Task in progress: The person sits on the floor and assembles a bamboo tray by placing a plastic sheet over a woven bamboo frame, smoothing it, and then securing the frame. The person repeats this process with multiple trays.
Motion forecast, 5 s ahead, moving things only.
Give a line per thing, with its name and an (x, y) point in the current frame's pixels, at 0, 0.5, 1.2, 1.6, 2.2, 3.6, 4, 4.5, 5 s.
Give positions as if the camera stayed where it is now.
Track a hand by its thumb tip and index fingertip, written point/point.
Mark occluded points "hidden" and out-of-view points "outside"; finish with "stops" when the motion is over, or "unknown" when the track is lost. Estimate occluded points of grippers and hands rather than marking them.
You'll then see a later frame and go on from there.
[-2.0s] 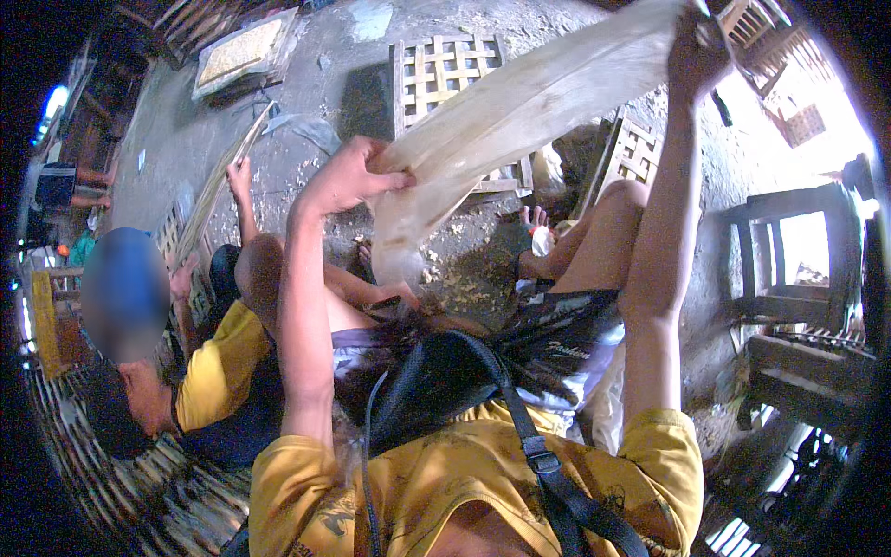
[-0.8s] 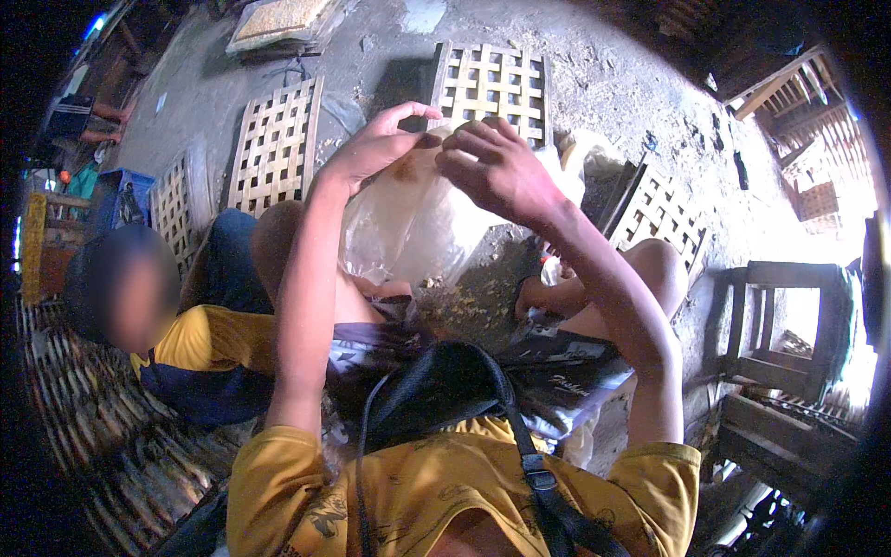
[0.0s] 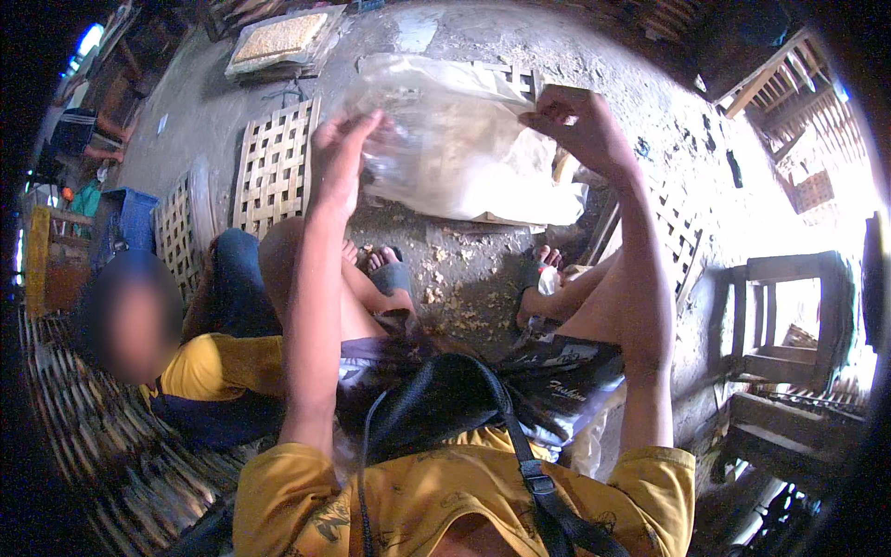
translucent plastic sheet: (459, 146) (483, 152) (471, 167) (433, 83) (431, 73) (421, 135) (502, 85) (490, 114) (464, 114)
left hand: (374, 115)/(373, 98) (426, 146)/(360, 40) (461, 62)/(449, 58) outside unknown
right hand: (529, 116)/(541, 117) (543, 81)/(541, 85) (492, 116)/(489, 112) (499, 126)/(496, 122) (505, 115)/(491, 108) (544, 65)/(559, 44) (559, 66)/(575, 61) (468, 131)/(493, 46) (488, 80)/(493, 71)

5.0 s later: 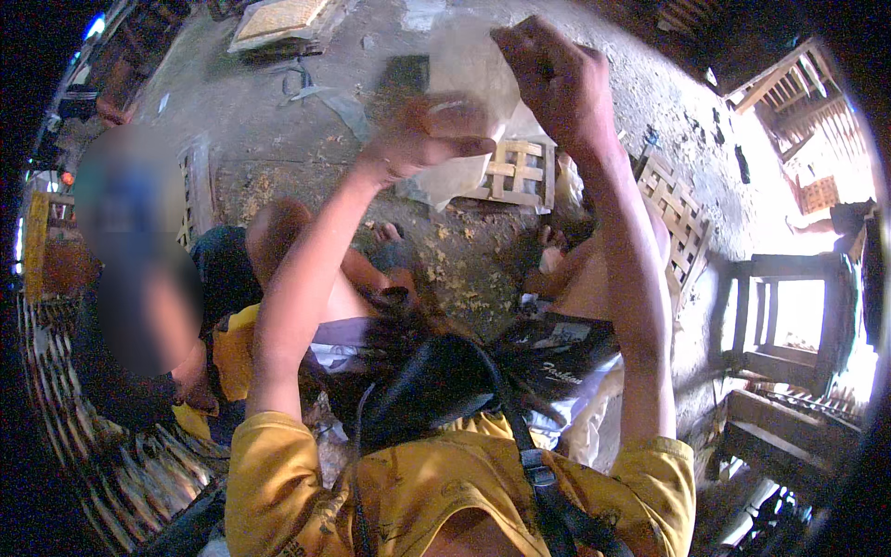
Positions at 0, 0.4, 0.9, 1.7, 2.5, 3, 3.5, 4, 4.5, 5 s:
translucent plastic sheet: (471, 84) (539, 96) (568, 112) (574, 137) (573, 136) (576, 144) (581, 148) (577, 158) (567, 151) (584, 162)
left hand: (481, 155)/(482, 134) (480, 152)/(488, 129) (491, 181)/(479, 172) (484, 197)/(492, 180) (507, 189)/(514, 176) (486, 192)/(489, 194) (468, 225)/(471, 219) (441, 204)/(436, 180) (417, 180)/(417, 173) (472, 216)/(461, 184)
right hand: (497, 48)/(502, 40) (633, 22)/(638, 21) (702, 48)/(704, 57) (728, 81)/(727, 87) (721, 77)/(725, 75) (724, 77)/(722, 79) (739, 88)/(735, 93) (754, 117)/(759, 118) (757, 129)/(750, 145) (749, 122)/(743, 130)

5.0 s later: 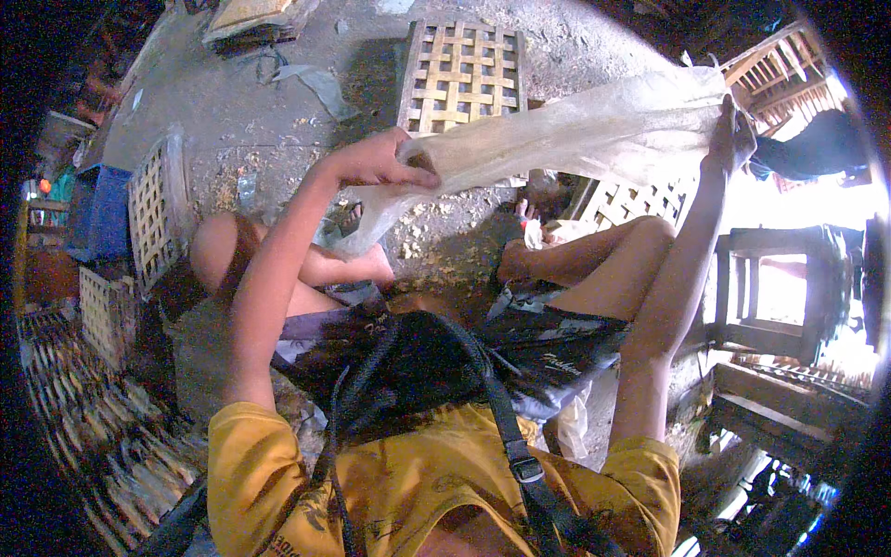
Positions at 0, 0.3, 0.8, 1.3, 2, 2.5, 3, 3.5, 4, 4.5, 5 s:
translucent plastic sheet: (557, 132) (551, 120) (568, 146) (573, 139) (539, 133) (525, 107) (565, 77) (487, 82) (447, 102) (457, 111) (456, 139)
left hand: (438, 189)/(425, 159) (419, 151)/(411, 137) (432, 167)/(439, 179) (484, 213)/(470, 206) (382, 146)/(371, 152) (305, 83)/(296, 85) (394, 160)/(397, 165) (392, 208)/(396, 213) (396, 239)/(397, 244) (388, 207)/(385, 205) (404, 153)/(390, 146)
right hand: (726, 96)/(719, 104) (719, 98)/(710, 108) (728, 97)/(721, 104) (705, 81)/(704, 84) (711, 83)/(711, 95) (732, 101)/(725, 106) outside outside outside (495, 36)/(509, 37) (513, 83)/(526, 87)

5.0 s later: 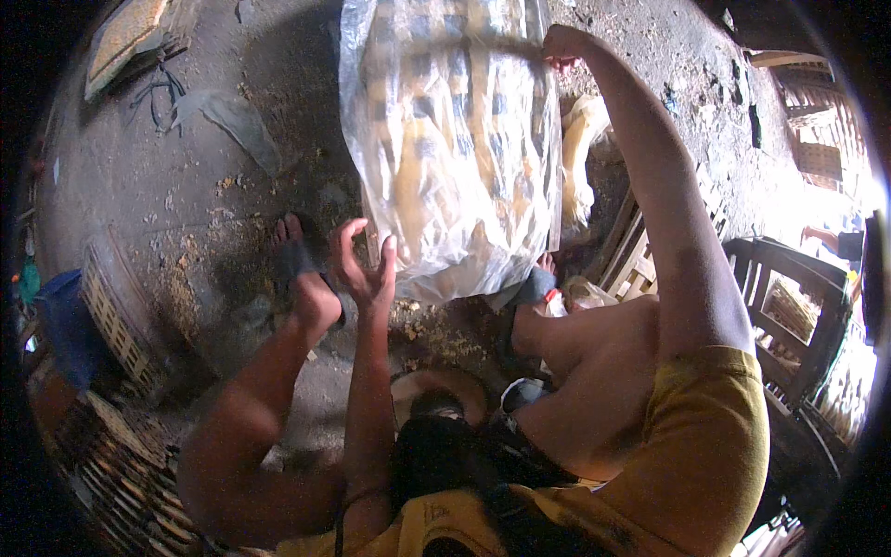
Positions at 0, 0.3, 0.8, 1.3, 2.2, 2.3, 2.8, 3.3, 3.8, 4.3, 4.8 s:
translucent plastic sheet: (452, 139) (464, 153) (445, 177) (445, 155) (451, 170) (445, 168) (446, 164) (482, 161) (453, 152) stops
left hand: (388, 236)/(366, 225) (392, 217)/(378, 213) (340, 219)/(328, 214) (337, 233)/(344, 233) (343, 244)/(341, 248) (336, 254)/(324, 254) (359, 256)/(349, 261) (349, 263)/(360, 233) (333, 263)/(340, 252) (335, 259)/(340, 248) (339, 262)/(342, 256)
right hand: (531, 55)/(550, 61) (563, 53)/(571, 58) (556, 206)/(574, 198) (526, 252)/(521, 253) (541, 254)/(535, 255) (537, 249)/(534, 249) (528, 257)/(522, 258) (584, 235)/(574, 236) (547, 242)/(544, 241) (544, 231)/(544, 225) (549, 226)/(553, 221)

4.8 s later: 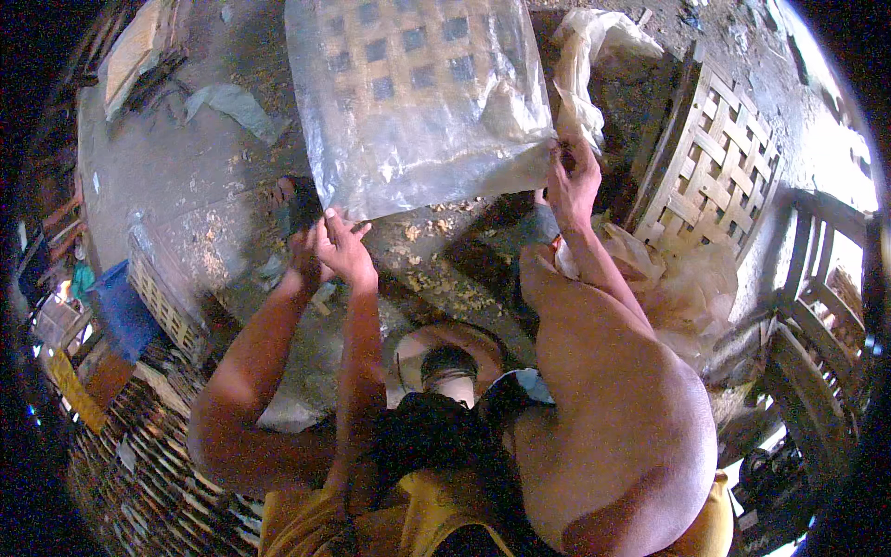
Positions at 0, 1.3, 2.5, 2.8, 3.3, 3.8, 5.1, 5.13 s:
translucent plastic sheet: (420, 77) (412, 53) (409, 63) (415, 60) (412, 66) (414, 75) (413, 62) (413, 59)
left hand: (327, 211)/(335, 206) (330, 209)/(335, 209) (477, 133)/(462, 86) (450, 135)/(446, 87) (391, 155)/(356, 109) (409, 203)/(391, 146) (405, 13)/outside (410, 13)/outside
right hand: (551, 149)/(556, 144) (564, 161)/(559, 167) (497, 131)/(516, 93) (456, 136)/(485, 79) (488, 112)/(528, 69) (487, 162)/(494, 105) outside outside

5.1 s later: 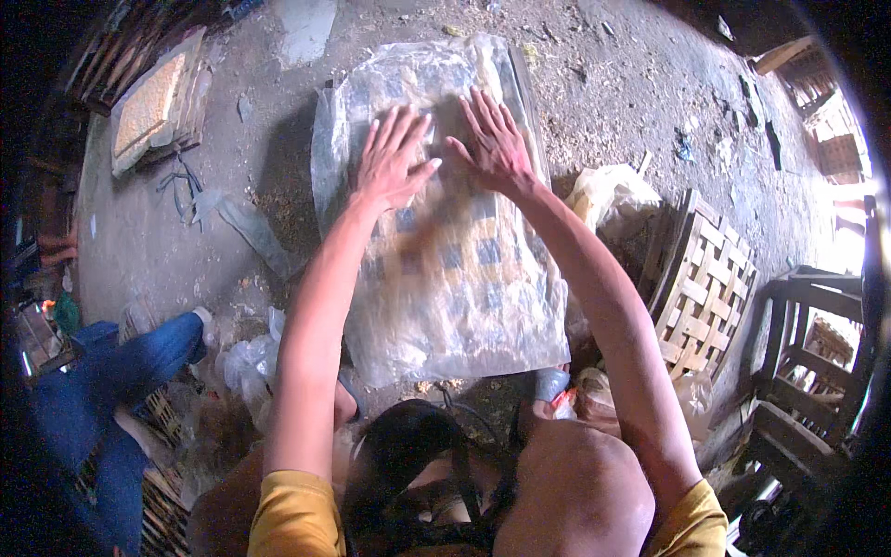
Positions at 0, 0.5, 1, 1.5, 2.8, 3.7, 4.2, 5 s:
translucent plastic sheet: (439, 216) (437, 210) (451, 216) (452, 240) (445, 203) (442, 233) (450, 248) (443, 241)
left hand: (437, 161)/(425, 114) (424, 138)/(394, 95) (395, 117)/(347, 83) (391, 118)/(347, 81) (391, 116)/(356, 86) (391, 111)/(359, 77) (385, 105)/(355, 77) (421, 362)/(430, 306)
right hand: (446, 138)/(465, 93) (444, 103)/(461, 63) (485, 97)/(504, 62) (518, 133)/(539, 100) (477, 159)/(518, 118) (513, 213)/(557, 177) (517, 214)/(563, 179) (480, 355)/(487, 288)

